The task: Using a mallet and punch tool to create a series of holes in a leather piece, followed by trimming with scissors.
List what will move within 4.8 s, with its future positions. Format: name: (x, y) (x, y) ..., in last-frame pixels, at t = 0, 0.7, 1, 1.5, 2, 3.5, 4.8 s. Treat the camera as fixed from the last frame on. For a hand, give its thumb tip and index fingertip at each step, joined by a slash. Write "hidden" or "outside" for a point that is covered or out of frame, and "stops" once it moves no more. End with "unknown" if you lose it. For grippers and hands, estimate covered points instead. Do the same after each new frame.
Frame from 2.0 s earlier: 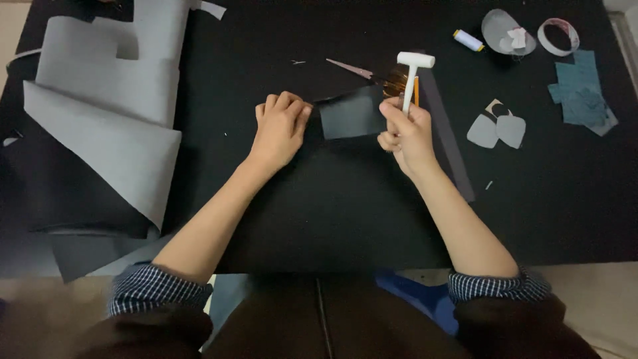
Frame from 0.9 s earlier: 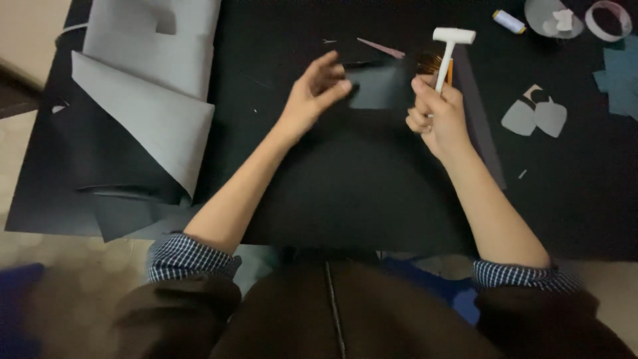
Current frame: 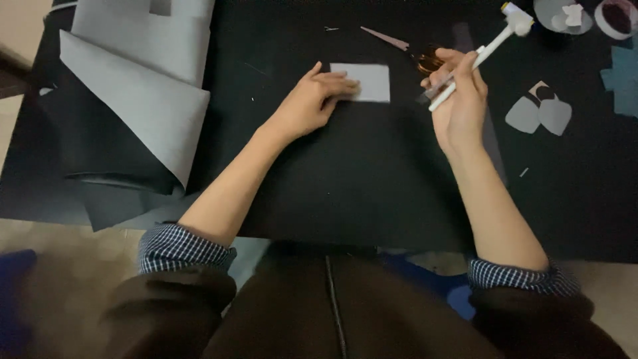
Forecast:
small rectangular leather piece, black with grey back: (361, 82) (374, 106) (366, 105) (314, 51) (320, 53) (322, 46) (330, 50)
white mallet: (482, 56) (475, 68) (476, 61) (393, 105) (366, 96) stops
metal pronged punch tool: (435, 89) (445, 85) (445, 92) (425, 107) (408, 119) hidden hidden
orange-handled scissors: (410, 49) (410, 49) (410, 49) (410, 49) (411, 50) (384, 73) (373, 76)
left hand: (336, 98)/(359, 90) (347, 101)/(356, 70) (333, 106)/(357, 77) (340, 73)/(343, 72) (341, 65)/(333, 61) (318, 43)/(320, 51) (324, 48)/(328, 50)
right hand: (472, 55)/(439, 55) (471, 55)/(444, 61) (465, 56)/(449, 74) (391, 115)/(412, 116) (427, 67)/(433, 53) (375, 94)/(380, 111) (365, 105)/(367, 112)

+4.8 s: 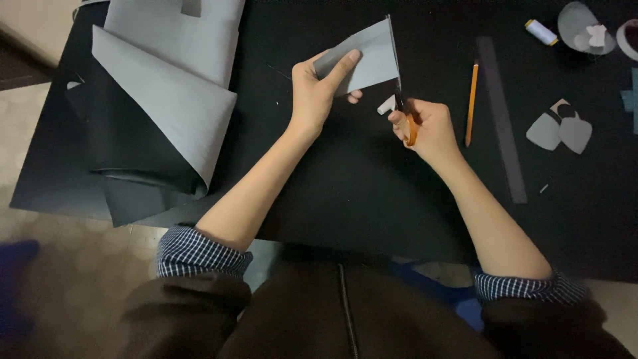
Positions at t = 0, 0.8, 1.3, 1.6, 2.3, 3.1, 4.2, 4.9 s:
orange-handled scissors: (399, 87) (402, 86) (410, 80) (403, 85) (401, 86) (401, 86) (402, 86) (406, 83)
left hand: (356, 58)/(357, 60) (365, 60)/(361, 70) (362, 59)/(362, 68) (364, 60)/(363, 71) (361, 59)/(363, 64) (360, 60)/(361, 70) (363, 63)/(360, 76) (364, 67)/(369, 67)
right hand: (387, 115)/(389, 121) (388, 110)/(390, 121) (395, 103)/(398, 119) (391, 109)/(391, 119) (390, 109)/(396, 127) (388, 111)/(395, 124) (390, 110)/(398, 125) (397, 107)/(396, 115)

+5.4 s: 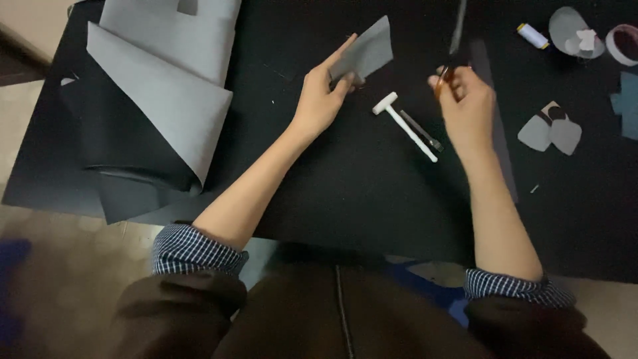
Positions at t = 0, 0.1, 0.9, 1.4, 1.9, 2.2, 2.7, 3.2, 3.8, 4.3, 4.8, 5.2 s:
small rectangular leather piece, black with grey back: (366, 52) (363, 52) (351, 81) (362, 87) (339, 93) (351, 95) (379, 110) (371, 124) stops
white mallet: (406, 128) (406, 128) (406, 128) (419, 117) (456, 95) (429, 112) (445, 92) (396, 118) (389, 111) (386, 113) stops
metal pronged punch tool: (420, 130) (420, 130) (420, 130) (420, 130) (420, 130) (419, 133) (422, 100) (388, 104) (382, 97) (379, 101) stops
orange-handled scissors: (453, 54) (461, 51) (438, 72) stops
left hand: (352, 73)/(355, 33) (349, 70)/(351, 47) (346, 96)/(342, 48) (358, 95)/(357, 77) (345, 76)/(338, 70) (343, 88)/(348, 82) (378, 116)/(382, 106) (366, 126)/(379, 113) (366, 127)/(378, 118) (367, 126)/(381, 116) (366, 127)/(381, 115) (358, 110)/(380, 95)
right hand: (433, 81)/(435, 74) (448, 81)/(447, 84) (422, 94)/(428, 95) (412, 97)/(409, 96) (425, 105)/(429, 102) (407, 128)/(411, 128) (435, 76)/(430, 77) (378, 120)/(386, 102) (377, 115)/(377, 115) (374, 120)/(378, 120) stops

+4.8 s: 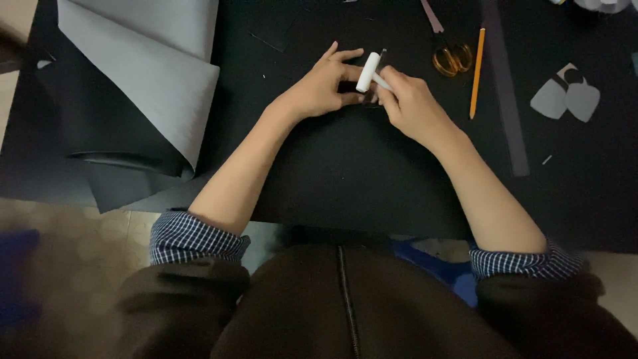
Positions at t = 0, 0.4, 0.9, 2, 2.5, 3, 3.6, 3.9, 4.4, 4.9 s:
small rectangular leather piece, black with grey back: (367, 98) (366, 99) (378, 48) stops
white mallet: (386, 86) (388, 88) (388, 88) (452, 25) (422, 19) (396, 45) (406, 22) (392, 36) (390, 36) (387, 41)
metal pronged punch tool: (378, 73) (378, 74) (380, 73) (360, 37) (357, 35) (353, 31) (358, 38) stops
left hand: (365, 101)/(380, 87) (356, 83)/(379, 65) (376, 105)/(377, 80) (361, 64)/(358, 57) (361, 60)/(353, 57) (358, 60)/(353, 56) (359, 64)/(354, 58) (360, 66)/(354, 61) (362, 63)/(357, 55) (363, 63)/(353, 59)
right hand: (376, 92)/(378, 94) (375, 95)/(374, 93) (377, 93)/(378, 93) (444, 40)/(444, 5) (427, 51)/(426, 37) (398, 70)/(399, 75) (428, 49)/(418, 39) (410, 63)/(408, 62) (408, 60)/(411, 64) (413, 61)/(406, 70)

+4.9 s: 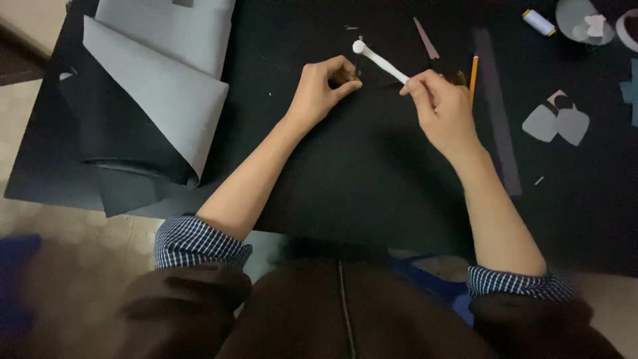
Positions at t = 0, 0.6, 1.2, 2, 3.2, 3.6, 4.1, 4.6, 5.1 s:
white mallet: (385, 66) (412, 46) (399, 49) (390, 75) (411, 47) (408, 50) (398, 62) (418, 46) (397, 62)
right hand: (408, 84)/(402, 92) (430, 70)/(421, 87) (418, 86)/(412, 80) (408, 97)/(407, 97) (424, 83)/(420, 90) (421, 85)/(421, 93) (417, 95)/(416, 92) (425, 90)/(424, 89) (419, 96)/(414, 94)

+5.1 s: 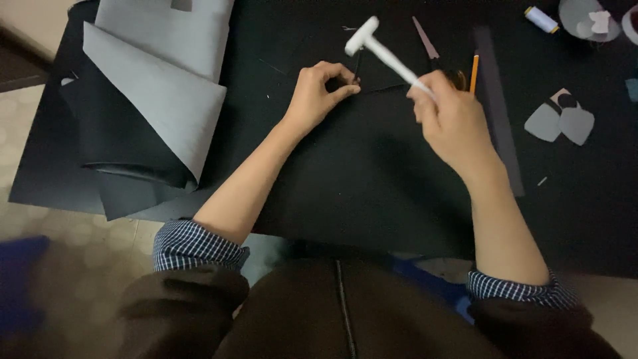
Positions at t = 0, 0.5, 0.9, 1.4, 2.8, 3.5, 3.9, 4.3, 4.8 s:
white mallet: (393, 63) (403, 48) (398, 57) (394, 62) (400, 57) (400, 53) (402, 55) (398, 57) (477, 82)
metal pronged punch tool: (358, 66) (359, 67) (359, 68) (358, 69) (358, 68) (360, 68) (359, 70) (359, 70) (378, 87)
left hand: (359, 89)/(357, 84) (359, 89)/(355, 85) (358, 89)/(356, 84) (361, 89)/(355, 85) (360, 88)/(356, 84) (359, 89)/(355, 85) (359, 90)/(356, 86) (359, 90)/(357, 84) (376, 107)/(372, 105)
right hand: (416, 97)/(411, 95) (429, 86)/(418, 98) (425, 83)/(420, 109) (423, 83)/(420, 109) (421, 87)/(426, 104) (434, 80)/(426, 105) (437, 77)/(426, 100) (430, 85)/(418, 96) (484, 55)/(478, 52)

